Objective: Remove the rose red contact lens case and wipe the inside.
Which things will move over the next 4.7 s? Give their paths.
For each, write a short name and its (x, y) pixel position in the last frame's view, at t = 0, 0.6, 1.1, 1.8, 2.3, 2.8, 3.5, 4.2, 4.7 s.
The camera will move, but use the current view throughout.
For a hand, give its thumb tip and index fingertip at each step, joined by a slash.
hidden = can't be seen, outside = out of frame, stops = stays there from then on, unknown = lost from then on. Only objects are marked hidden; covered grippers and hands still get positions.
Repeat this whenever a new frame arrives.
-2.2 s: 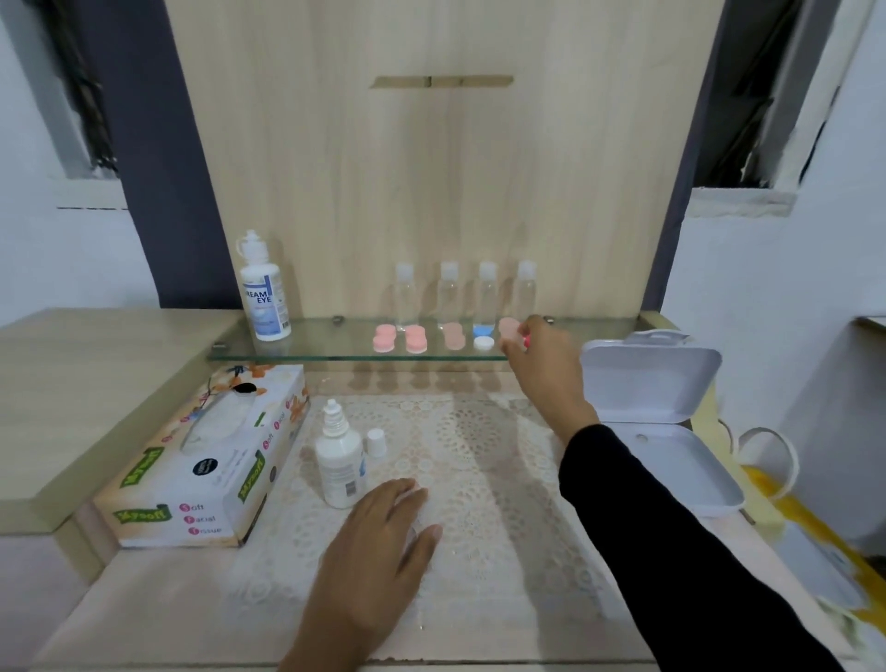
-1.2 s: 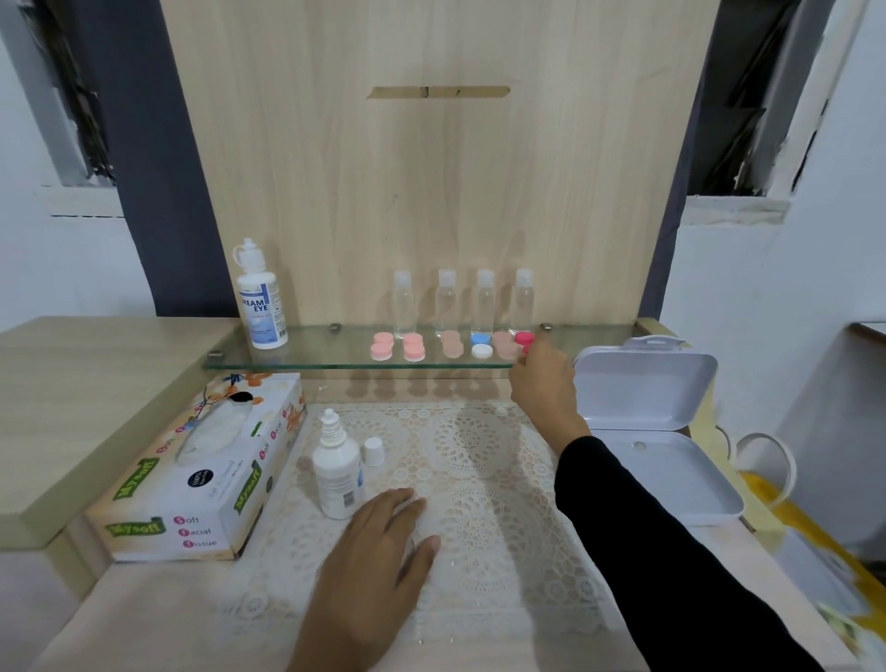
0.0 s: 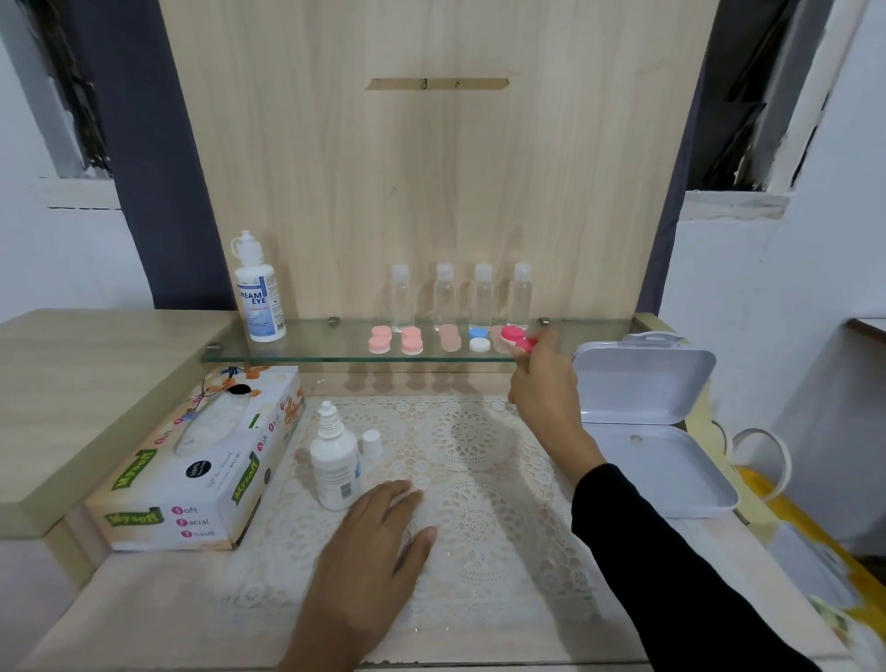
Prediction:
white contact lens case base: (518, 344) (467, 472) (458, 526) stops
rose red lens case cap: (512, 334) (451, 463) (439, 521) stops
rose red lens case cap: (526, 345) (484, 468) (474, 517) stops
left hand: (427, 539)/(426, 473) (439, 528)/(426, 482) (442, 536)/(436, 488) (448, 538)/(445, 502) (450, 533)/(451, 505) (462, 542)/(442, 514) (454, 530)/(451, 499) (451, 533)/(450, 495) (461, 536)/(445, 508)
right hand: (529, 354)/(529, 344) (480, 472)/(469, 460) (474, 525)/(456, 501) (466, 533)/(460, 507) stops

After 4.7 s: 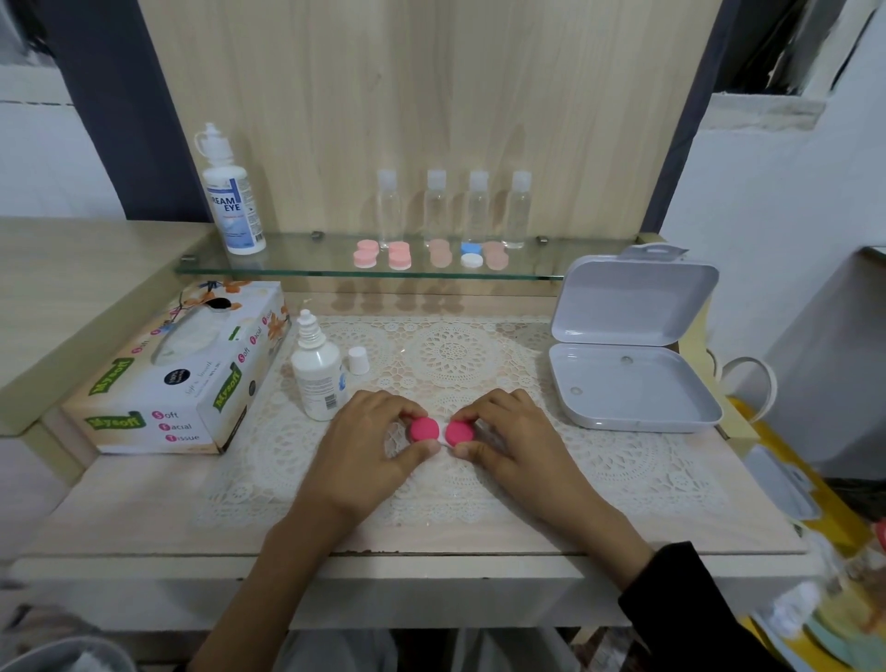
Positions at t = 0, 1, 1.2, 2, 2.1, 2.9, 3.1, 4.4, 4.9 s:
rose red lens case cap: (424, 430) (422, 426) (423, 426) (424, 403) stops
left hand: (444, 444)/(430, 420) (431, 436)/(431, 412) (434, 439)/(428, 418) (439, 414)/(432, 393) (428, 398)/(428, 374) (424, 405)/(428, 379) (444, 441)/(432, 416) stops

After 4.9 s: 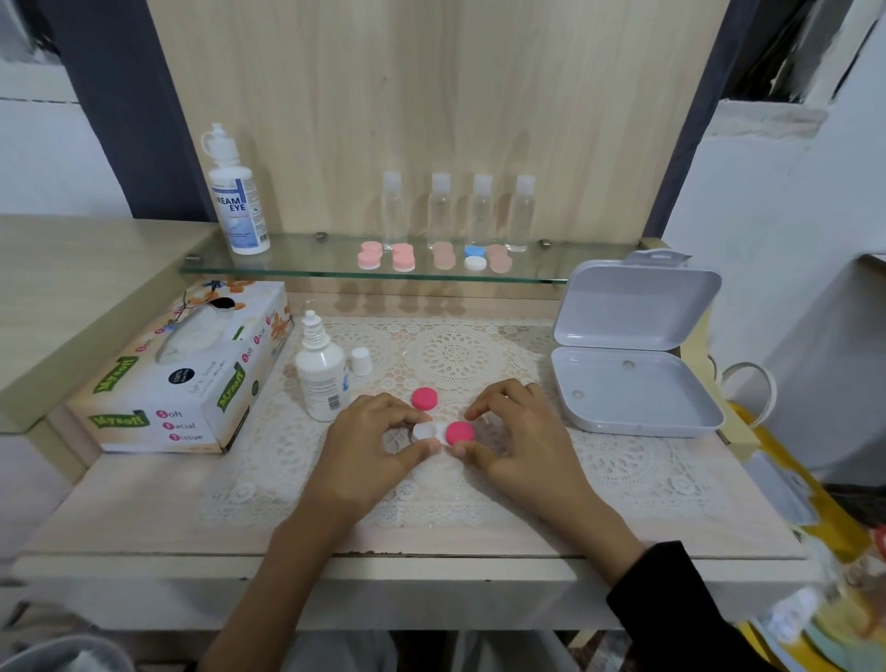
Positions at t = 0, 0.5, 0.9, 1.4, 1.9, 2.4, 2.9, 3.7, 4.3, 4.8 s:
white contact lens case base: (439, 434) (440, 434) (440, 434) (440, 433) (441, 434) (443, 435) (442, 435) (456, 421) (574, 360) (615, 366)
rose red lens case cap: (460, 432) (459, 434) (459, 434) (459, 433) (465, 422) (466, 391) stops
left hand: (445, 441)/(435, 419) (448, 442)/(434, 420) (442, 442)/(433, 419) (442, 442)/(432, 418) (446, 442)/(434, 419) (445, 442)/(434, 422) (443, 442)/(434, 419) (436, 442)/(422, 381) stops
right hand: (448, 443)/(464, 418) (448, 444)/(461, 429) (435, 447)/(465, 422) (440, 443)/(465, 424) (459, 433)/(452, 420) (463, 392)/(460, 378) (451, 435)/(455, 407) (468, 431)/(470, 416) (586, 374)/(593, 368) (638, 387)/(639, 365)

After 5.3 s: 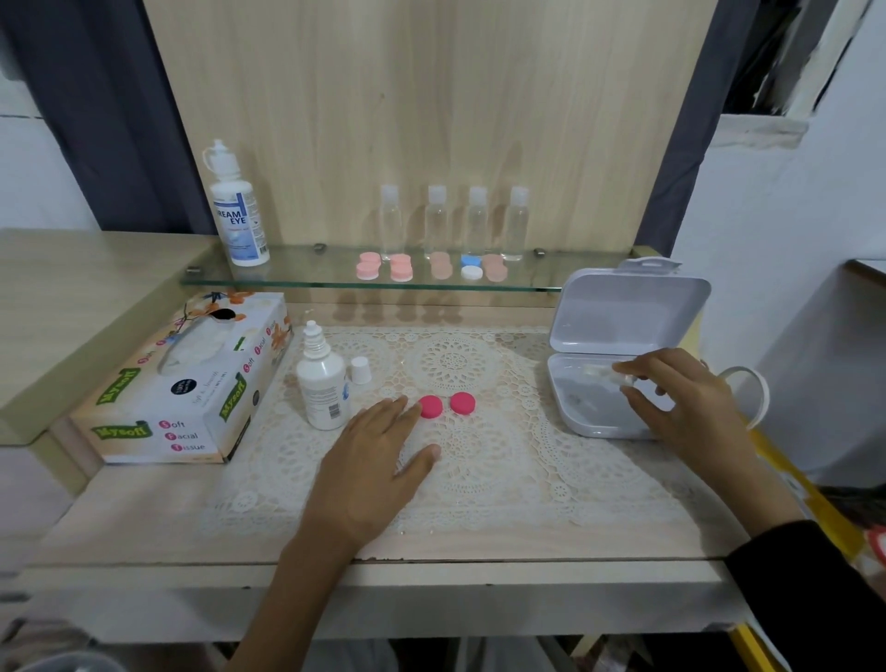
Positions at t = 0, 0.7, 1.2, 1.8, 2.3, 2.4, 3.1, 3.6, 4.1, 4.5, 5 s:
white contact lens case base: (605, 374) (472, 429) (464, 441) stops
left hand: (435, 448)/(422, 387) (431, 445)/(422, 390) (428, 436)/(422, 393) (421, 436)/(421, 401) (347, 400)/(368, 378) (291, 367)/(310, 350) (217, 343)/(221, 338) (194, 325)/(196, 327) (212, 324)/(206, 324) (214, 330)/(214, 335) (209, 333)/(213, 340)
right hand: (634, 390)/(628, 369) (488, 432)/(488, 421) (476, 449)/(475, 431) (499, 433)/(483, 401) (497, 434)/(486, 404) (497, 434)/(486, 405) (497, 435)/(484, 408) stops

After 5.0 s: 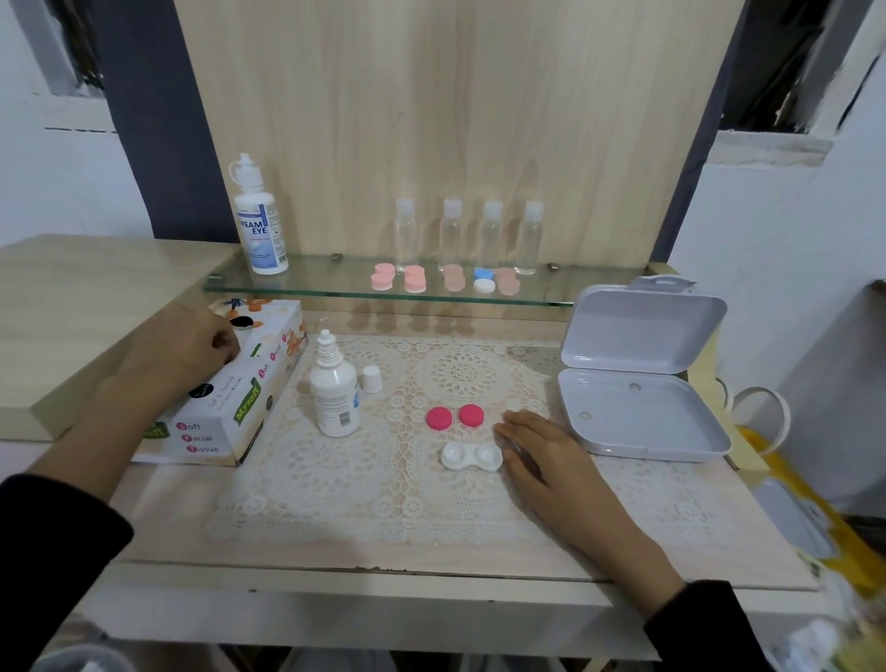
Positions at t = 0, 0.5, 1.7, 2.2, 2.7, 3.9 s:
white facial tissue: hidden (235, 331) (197, 301) (229, 255) (427, 411) (458, 460)
left hand: (228, 338)/(231, 345) (214, 307)/(212, 317) (158, 244)/(168, 247) (199, 216)/(212, 207) (416, 371)/(442, 361) (470, 459)/(483, 432)
right hand: (504, 451)/(491, 425) (506, 452)/(495, 428) (504, 455)/(495, 426) (503, 450)/(494, 427) (483, 452)/(476, 434) (480, 468)/(477, 457)

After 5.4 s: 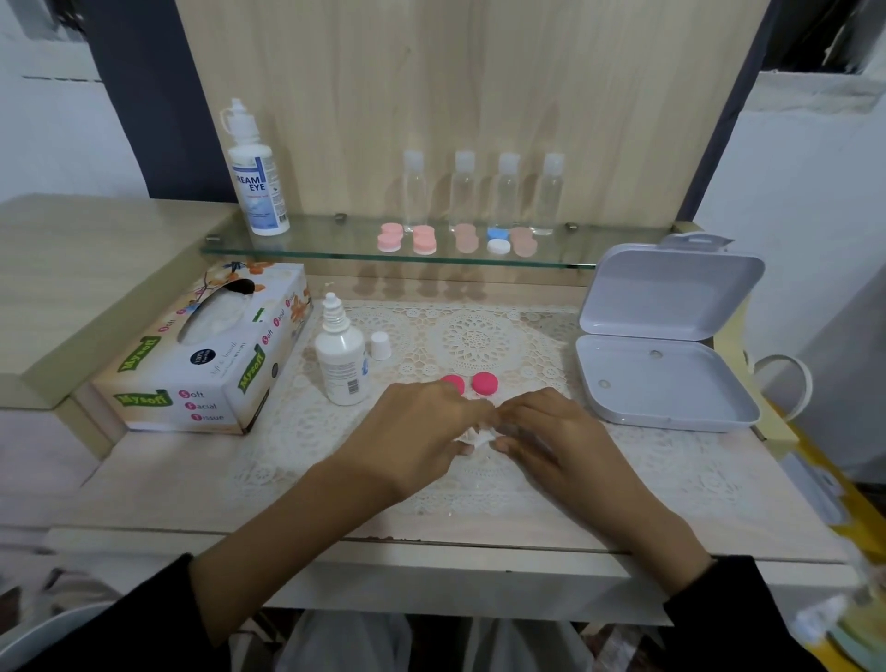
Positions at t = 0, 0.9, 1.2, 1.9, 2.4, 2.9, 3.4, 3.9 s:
white contact lens case base: (485, 435) (485, 431) (502, 424) (500, 414) (503, 421) (495, 422) (497, 429) (512, 428)
white facial tissue: (468, 436) (439, 393) (464, 418) (443, 438) (468, 446) (437, 425) (458, 407) (479, 410)
left hand: (474, 442)/(502, 421) (470, 384)/(462, 373) (484, 399)/(500, 387) (466, 426)/(464, 411) (487, 439)/(483, 425) (455, 410)/(454, 397) (476, 387)/(472, 370) (502, 392)/(495, 381)
right hand: (497, 439)/(489, 424) (497, 439)/(491, 418) (503, 433)/(508, 416) (505, 430)/(511, 413) (499, 438)/(508, 414) (497, 441)/(505, 417) (495, 442)/(496, 417) (516, 410)/(516, 425)

